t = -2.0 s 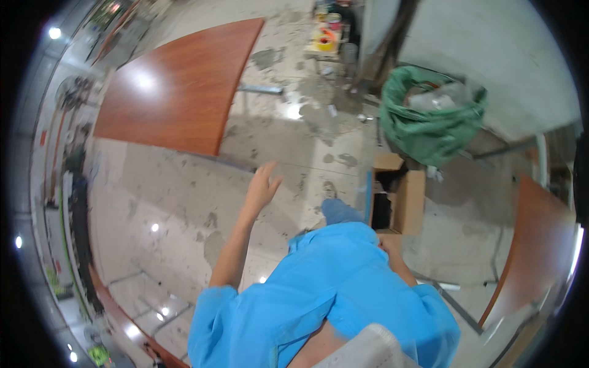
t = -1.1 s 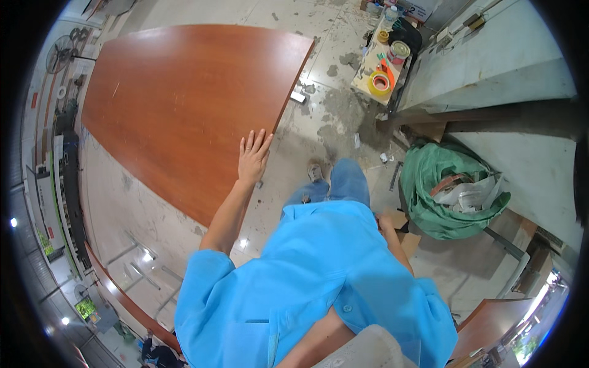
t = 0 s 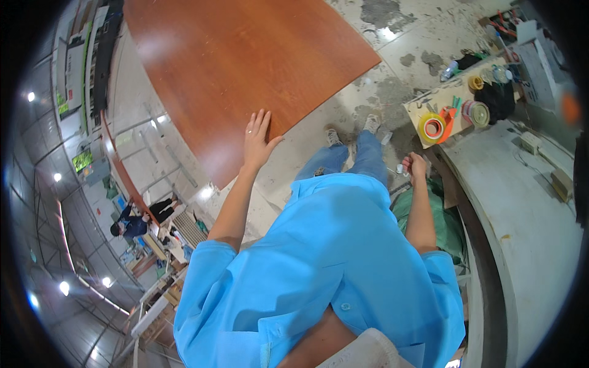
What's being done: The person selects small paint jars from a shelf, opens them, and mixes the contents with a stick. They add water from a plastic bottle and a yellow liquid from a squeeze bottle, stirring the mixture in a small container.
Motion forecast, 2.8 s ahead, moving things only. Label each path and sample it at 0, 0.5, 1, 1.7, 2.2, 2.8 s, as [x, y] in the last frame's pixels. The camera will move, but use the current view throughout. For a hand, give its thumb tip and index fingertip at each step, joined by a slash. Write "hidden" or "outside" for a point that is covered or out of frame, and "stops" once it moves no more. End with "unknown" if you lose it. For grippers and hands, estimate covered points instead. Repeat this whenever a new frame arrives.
left hand: [283, 136]/[269, 112] [315, 109]/[321, 90] [368, 65]/[371, 45] [365, 68]/[366, 51] [368, 76]/[370, 59] [341, 41]/[338, 36]
right hand: [410, 151]/[407, 152] [413, 139]/[409, 140] [410, 159]/[407, 159] [417, 81]/[413, 81] [455, 83]/[469, 98] [456, 87]/[468, 97]

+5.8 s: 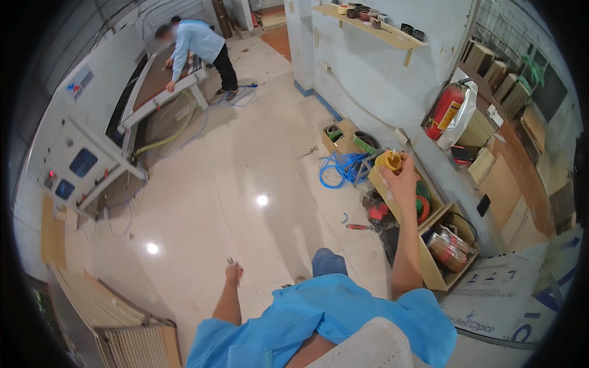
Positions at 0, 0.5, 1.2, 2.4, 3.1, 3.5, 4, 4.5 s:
small yellow paint jar: [389, 163] [388, 48] outside [342, 4] stops
left hand: [236, 261]/[238, 265] [265, 179]/[268, 180] [274, 97]/[274, 99] [289, 78]/[289, 81] [314, 83]/[316, 85] [308, 83]/[309, 86] [309, 88]/[310, 91] [314, 89]/[315, 92]
right hand: [382, 165]/[396, 153] [386, 53]/[400, 52] [360, 1]/[372, 0] [345, 2]/[358, 4] [329, 12]/[333, 7] [365, 21]/[376, 16] [364, 27]/[373, 22] [356, 27]/[363, 20]

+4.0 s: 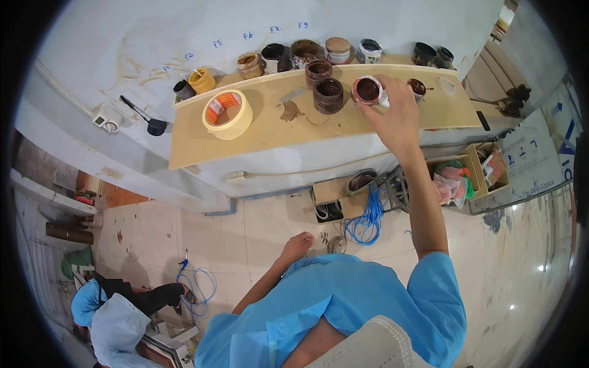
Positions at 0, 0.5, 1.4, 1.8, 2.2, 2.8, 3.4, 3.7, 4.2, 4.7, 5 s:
red paint jar with white rim: [367, 91] [379, 115] [346, 190] [354, 187] [346, 192] [349, 206] [349, 213] [350, 217] [339, 216] [322, 210] [318, 208]
small jar of dark paint: [416, 89] [416, 89] [416, 89] [410, 94] [420, 109] [420, 136] [418, 131] [421, 78] [413, 76] stops
wide jar of blackish-brown paint: [328, 96] [328, 96] [328, 96] [328, 96] [328, 96] [328, 96] [328, 96] [328, 96] [328, 96] [330, 99] [335, 116]
left hand: [313, 240]/[312, 238] [321, 235]/[319, 233] [358, 208]/[346, 171] [367, 204]/[355, 168] [362, 209]/[344, 176] [362, 222]/[349, 191] [359, 227]/[348, 198] [361, 231]/[348, 201] [352, 228]/[337, 200] [334, 224]/[319, 196] [328, 221]/[314, 194]
right hand: [363, 104]/[375, 80] [374, 127]/[387, 101] [379, 164]/[391, 127] [401, 102]/[413, 84] [410, 121]/[423, 99] [410, 149]/[422, 123] [410, 144]/[421, 120] [410, 84]/[421, 71] [387, 79]/[406, 58] [325, 114]/[333, 85] [333, 133]/[341, 99]

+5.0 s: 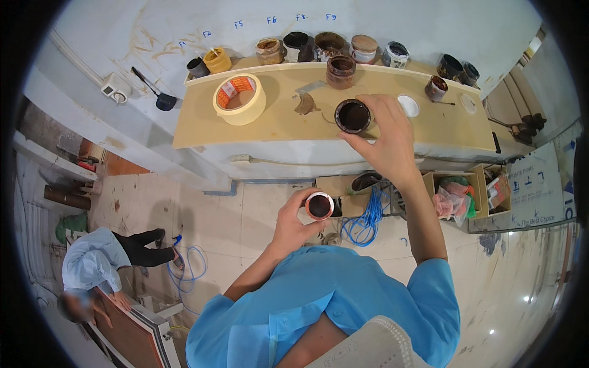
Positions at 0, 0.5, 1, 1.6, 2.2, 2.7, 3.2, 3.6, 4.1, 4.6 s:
red paint jar with white rim: [319, 206] [323, 207] [324, 205] [321, 204] [321, 205] [322, 209] [323, 198] [327, 192] [337, 174] [348, 175]
wide jar of blackish-brown paint: [352, 117] [353, 129] [399, 86] [402, 82] stops
jar of brown paint: [341, 72] [341, 72] [341, 72] [341, 72] [343, 94] [357, 107] [365, 120] [370, 125] [379, 123] [404, 143]
left hand: [328, 221]/[318, 192] [332, 223]/[323, 192] [332, 222]/[323, 191] [331, 219]/[320, 190] [329, 221]/[319, 191] [332, 225]/[323, 196] [333, 211]/[321, 180] [340, 204]/[324, 171] [352, 200]/[330, 159] [358, 199]/[346, 159]
right hand: [347, 134]/[361, 100] [345, 148]/[359, 111] [389, 92]/[405, 81] [356, 78]/[376, 50] [345, 110]/[349, 78] [360, 125]/[364, 93] [365, 137]/[374, 105] [367, 138]/[381, 110] [373, 135]/[391, 110] [394, 157]/[413, 132]

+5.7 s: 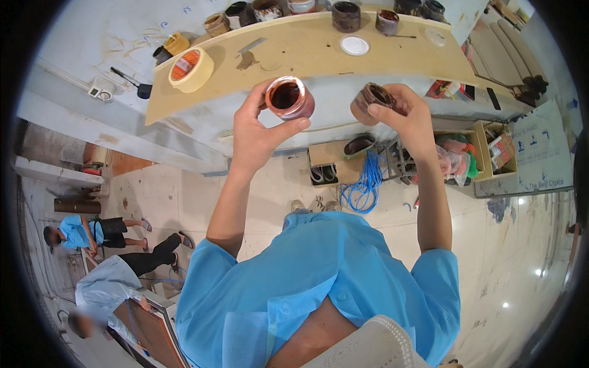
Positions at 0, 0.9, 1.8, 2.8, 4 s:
red paint jar with white rim: [289, 98] [304, 33] stops
jar of brown paint: [372, 104] [348, 136] [357, 118] [346, 123] [347, 132]
thin mixing stick: [404, 36] [404, 36] [402, 49] [352, 122] hidden
left hand: [310, 120]/[285, 81] [344, 173]/[343, 124] [369, 142]/[354, 100] [359, 138]/[339, 106] [366, 151]/[345, 114]
right hand: [371, 108]/[377, 94] [339, 156]/[356, 121] [419, 55]/[418, 53] [371, 132]/[363, 121] [367, 143]/[364, 138]

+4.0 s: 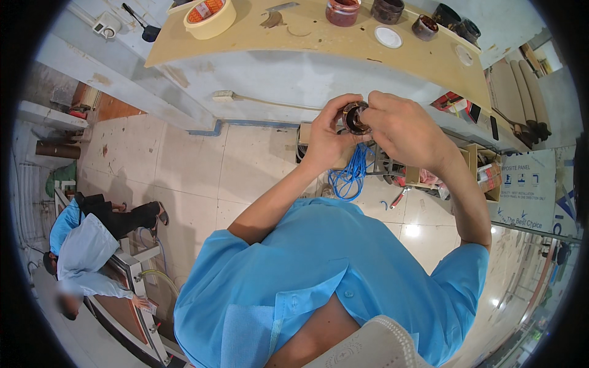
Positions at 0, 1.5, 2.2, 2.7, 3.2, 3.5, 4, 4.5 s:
jar of brown paint: [355, 118] [365, 115] [376, 121] [374, 113] [356, 82] [317, 16] outside outside
thin mixing stick: hidden [371, 116] [399, 124] [405, 113] [396, 87] [411, 57] [459, 79] [478, 62]
left hand: [370, 141]/[358, 99] [376, 134]/[368, 97] [385, 144]/[378, 103] [384, 139]/[375, 99] [371, 104]/[355, 69] [341, 32]/[320, 13] [305, 5]/outside [316, 9]/outside
right hand: [377, 133]/[375, 128] [384, 128]/[388, 125] [409, 135]/[408, 126] [414, 122]/[415, 115] [415, 98]/[413, 100] [423, 77]/[408, 79] [458, 96]/[448, 92] [479, 80]/[473, 76]

